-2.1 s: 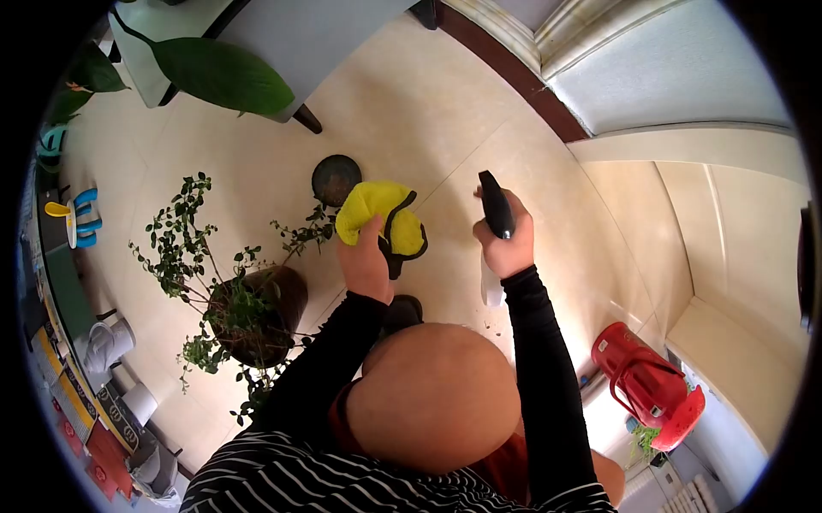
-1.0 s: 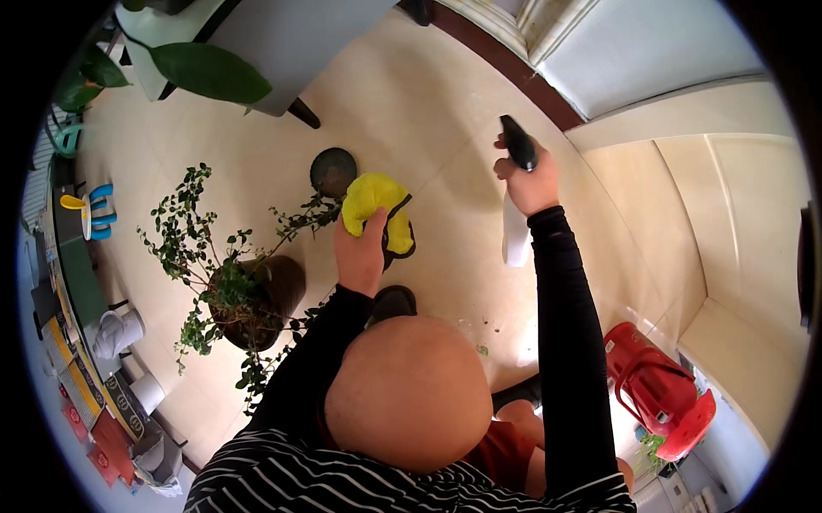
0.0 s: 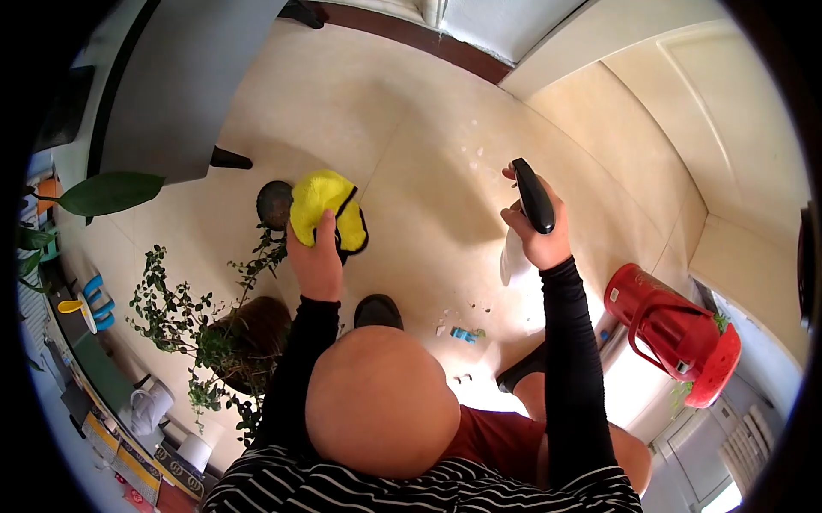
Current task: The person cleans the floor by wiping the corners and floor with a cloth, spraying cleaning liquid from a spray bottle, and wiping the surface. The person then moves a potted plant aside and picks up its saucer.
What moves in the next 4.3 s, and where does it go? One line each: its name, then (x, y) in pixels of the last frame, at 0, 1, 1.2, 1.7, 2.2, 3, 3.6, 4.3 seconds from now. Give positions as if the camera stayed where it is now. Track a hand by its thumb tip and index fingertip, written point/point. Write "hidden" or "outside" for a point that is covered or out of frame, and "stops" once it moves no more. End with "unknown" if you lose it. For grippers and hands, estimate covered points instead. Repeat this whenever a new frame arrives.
yellow cleaning cloth: (329, 212) (462, 226) (460, 239) (462, 193) (392, 110) (392, 126) (408, 116) (330, 188)
white spray bottle with black head: (525, 228) (598, 228) (596, 191) (600, 150) (596, 149) (592, 152) (590, 155) (594, 165)
left hand: (326, 212)/(316, 202) (459, 272)/(470, 230) (493, 281)/(498, 239) (487, 225)/(492, 194) (435, 121)/(419, 91) (430, 141)/(411, 110) (460, 139)/(449, 106) (362, 158)/(322, 157)
right hand: (508, 212)/(512, 177) (584, 214)/(592, 179) (583, 177)/(590, 141) (598, 132)/(602, 102) (598, 134)/(602, 103) (596, 143)/(599, 105) (600, 143)/(602, 110) (600, 154)/(603, 116)

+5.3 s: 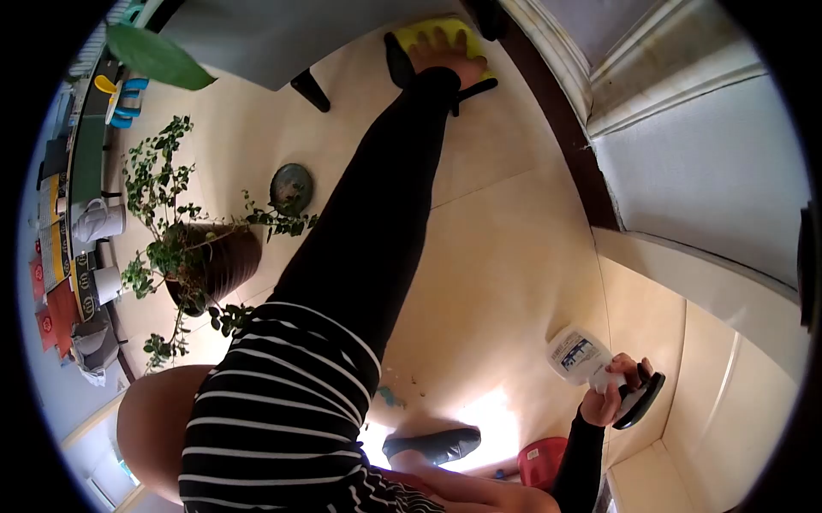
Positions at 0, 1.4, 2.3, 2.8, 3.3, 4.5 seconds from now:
yellow cleaning cloth: (439, 55) (437, 25) (474, 67) (554, 216) (533, 311) (531, 314)
white spray bottle with black head: (601, 373) (603, 368) (604, 378) (602, 386) (621, 427) (621, 326)
left hand: (481, 61)/(459, 29) (465, 34)/(470, 14) (505, 98)/(504, 62) (552, 268)/(578, 241) (528, 350)/(560, 322) (525, 350)/(556, 327)
right hand: (613, 385)/(644, 356) (611, 384)/(646, 359) (608, 383)/(645, 356) (610, 381)/(647, 357) (634, 417)/(659, 410) (653, 286)/(646, 275)

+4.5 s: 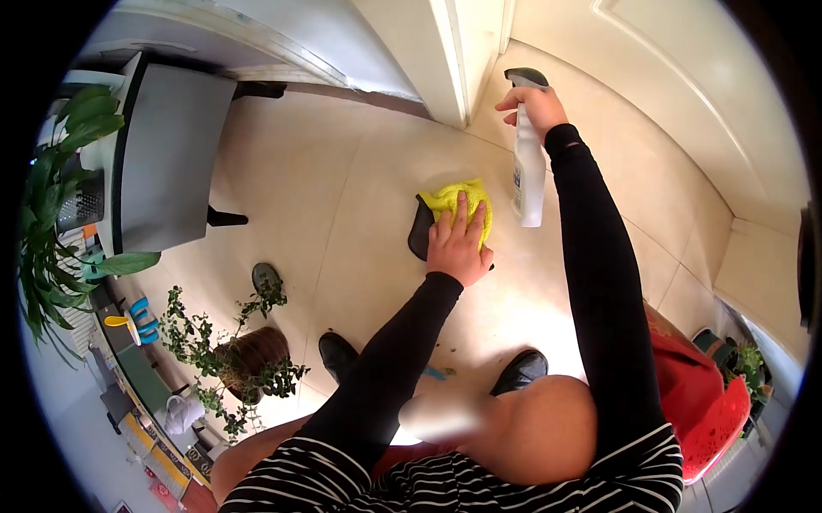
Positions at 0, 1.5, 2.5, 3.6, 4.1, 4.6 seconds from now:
yellow cleaning cloth: (452, 215) (454, 217) (456, 219) (484, 172) (500, 168) (516, 94)
white spray bottle with black head: (528, 151) (640, 158) (649, 168) stops
left hand: (481, 246)/(482, 206) (481, 246)/(482, 207) (484, 248)/(484, 207) (469, 218)/(462, 189) (451, 220)/(436, 188) (455, 223)/(443, 189)
right hand: (510, 97)/(505, 97) (647, 127)/(655, 126) (536, 187)/(544, 151) (478, 200)/(489, 175) (489, 188)/(498, 161) (490, 92)/(503, 79)

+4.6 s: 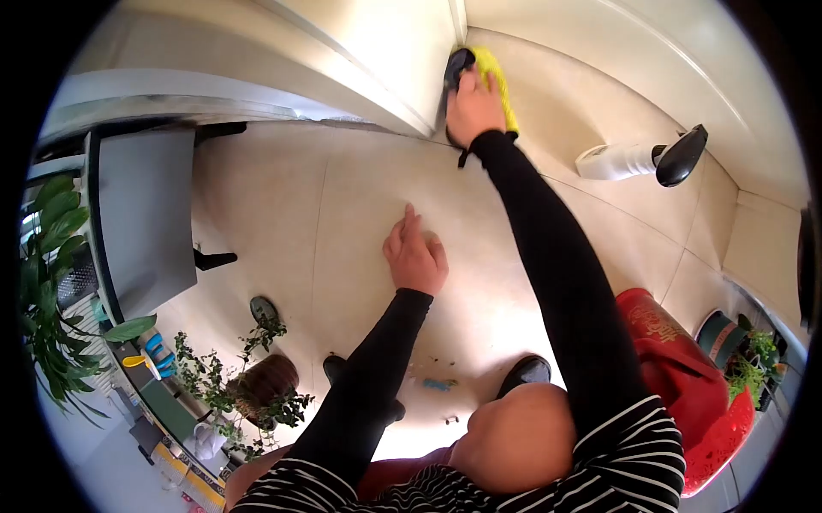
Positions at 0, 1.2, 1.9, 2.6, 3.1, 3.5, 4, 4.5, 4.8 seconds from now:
yellow cleaning cloth: (482, 90) (478, 129) (493, 61) (490, 78) (491, 95) (456, 177) (448, 172) (454, 172) (478, 163)
left hand: (433, 242)/(414, 209) (434, 242)/(418, 215) (432, 241)/(417, 213) (431, 243)/(416, 212) (433, 239)/(417, 211) (432, 245)/(414, 213) (385, 276)/(370, 260) (376, 286)/(363, 272) (375, 295)/(365, 282)
right hand: (452, 93)/(465, 75) (451, 148)/(458, 130) (466, 52)/(478, 47) (457, 81)/(469, 74) (455, 92)/(465, 83) (423, 197)/(427, 181) (421, 189)/(418, 163) (427, 183)/(432, 156) (451, 171)/(459, 152)

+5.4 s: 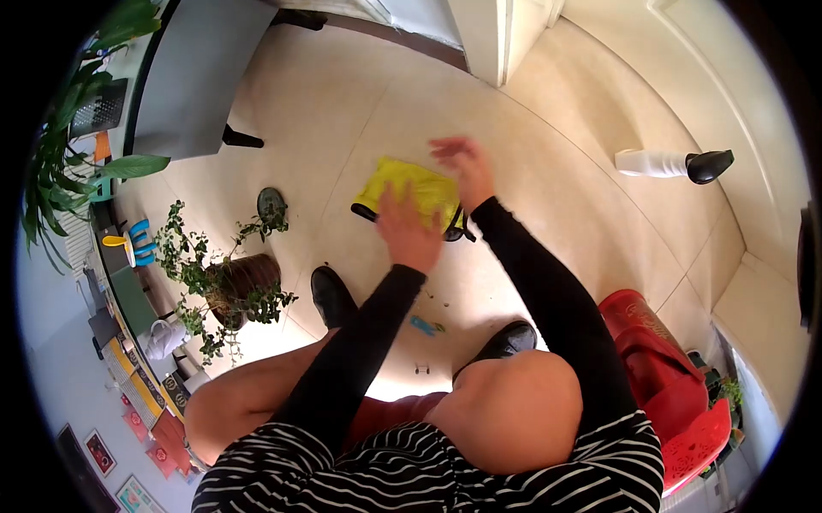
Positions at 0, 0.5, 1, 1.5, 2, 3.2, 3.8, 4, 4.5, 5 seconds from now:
yellow cleaning cloth: (410, 196) (393, 138) (300, 111) (364, 157) (361, 170) (368, 203) (374, 203) (451, 234) (335, 155) (425, 118)
left hand: (439, 209)/(406, 182) (446, 119)/(399, 112) (332, 106)/(308, 92) (406, 171)/(378, 144) (379, 208)/(374, 174) (393, 229)/(384, 205) (398, 229)/(395, 205) (461, 272)/(468, 250) (356, 174)/(342, 140) (436, 146)/(442, 113)
right hand: (451, 158)/(441, 143) (545, 153)/(539, 138) (482, 234)/(482, 216) (470, 212)/(472, 188) (542, 213)/(542, 193) (552, 214)/(548, 194) (557, 217)/(551, 198) (553, 216)/(546, 194) (578, 229)/(577, 208) (590, 248)/(593, 226)

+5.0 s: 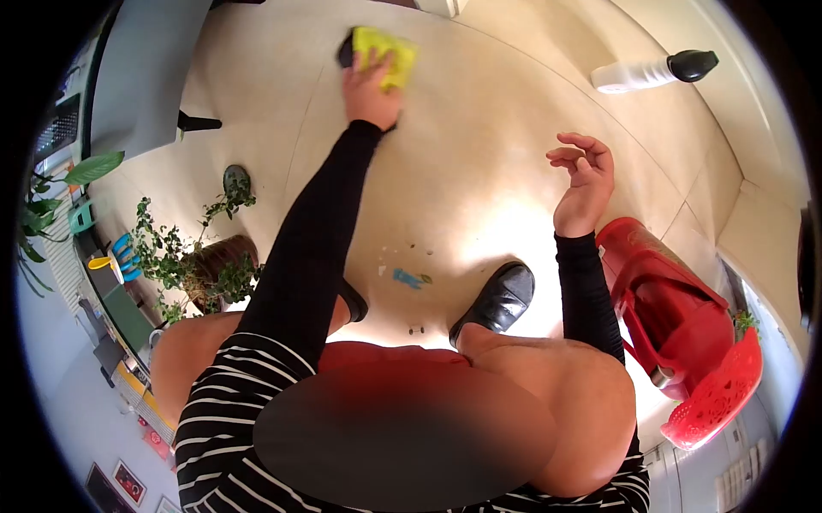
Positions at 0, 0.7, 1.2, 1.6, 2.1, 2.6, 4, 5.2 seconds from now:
yellow cleaning cloth: (378, 60) (434, 131) (414, 133) (455, 192) (411, 206) stops
small-leaved plant in brown pot: (214, 271) (214, 271) (214, 271) (214, 271) (214, 271) (214, 271) (191, 289) (201, 258)
left hand: (393, 86)/(393, 51) (403, 134)/(417, 127) (396, 154)/(409, 148) (454, 213)/(471, 194) (239, 380)/(243, 352) (176, 343)/(180, 336) (187, 371)/(188, 362) (193, 384)/(198, 370)
right hand: (577, 161)/(576, 137) (557, 154)/(550, 133) (504, 142)/(498, 125) (467, 127)/(460, 114) (410, 117)/(405, 110) (308, 128)/(310, 130) (244, 252)/(252, 243) (280, 223)/(277, 213)

